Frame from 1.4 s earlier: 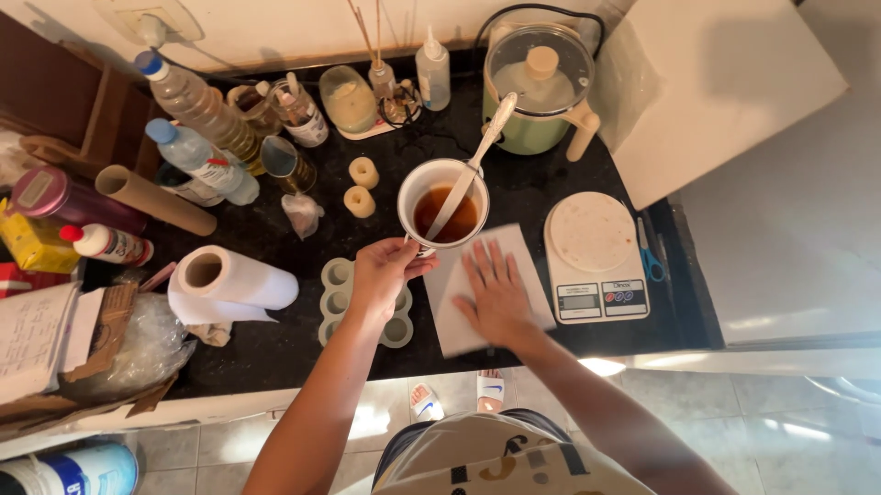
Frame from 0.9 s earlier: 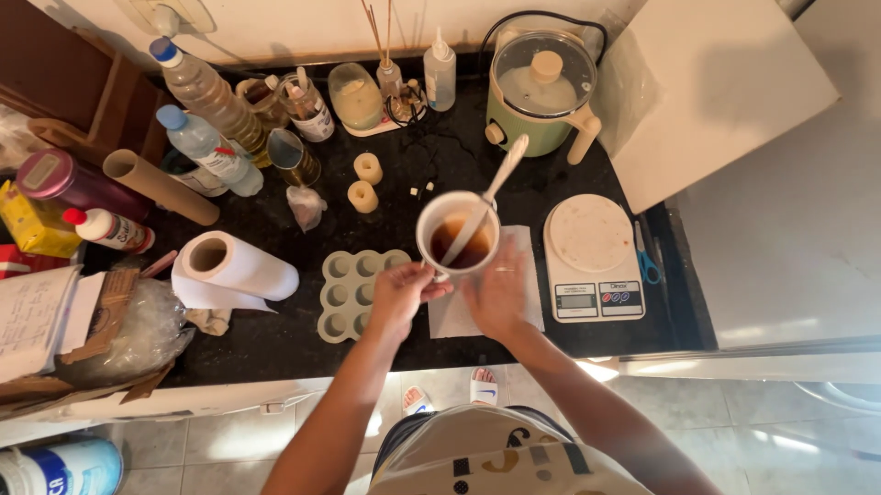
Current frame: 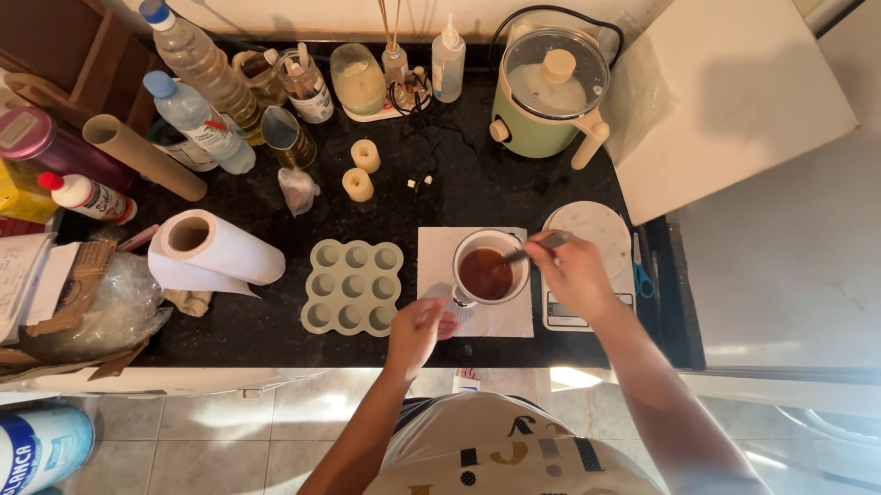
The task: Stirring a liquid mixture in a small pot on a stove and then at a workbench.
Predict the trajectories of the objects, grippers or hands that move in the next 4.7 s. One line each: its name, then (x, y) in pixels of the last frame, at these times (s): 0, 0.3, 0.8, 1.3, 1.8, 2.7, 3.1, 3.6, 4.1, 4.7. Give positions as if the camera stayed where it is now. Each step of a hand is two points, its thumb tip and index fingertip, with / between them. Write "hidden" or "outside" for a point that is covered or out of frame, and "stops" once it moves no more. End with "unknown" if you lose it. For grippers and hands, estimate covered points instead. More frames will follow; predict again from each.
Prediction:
metal table knife: (529, 250) (526, 257) (514, 273) (507, 272) (519, 291) (521, 296) (505, 308) (523, 302) (527, 308) (480, 316)
left hand: (442, 303)/(447, 304) (398, 340)/(411, 340) (371, 355)/(384, 355) (357, 367)/(366, 382) (353, 370)/(364, 384) (364, 367)/(375, 379) (367, 368)/(379, 378) (368, 368)/(379, 378) (365, 365)/(376, 376) (360, 367)/(370, 379)
right hand: (528, 248)/(527, 247) (524, 260)/(526, 261) (506, 272)/(510, 272) (494, 276)/(496, 276) (515, 292)/(521, 292) (571, 322)/(548, 313) (543, 372)/(535, 344) (562, 364)/(548, 332) (542, 353)/(547, 341) (505, 337)/(508, 326)

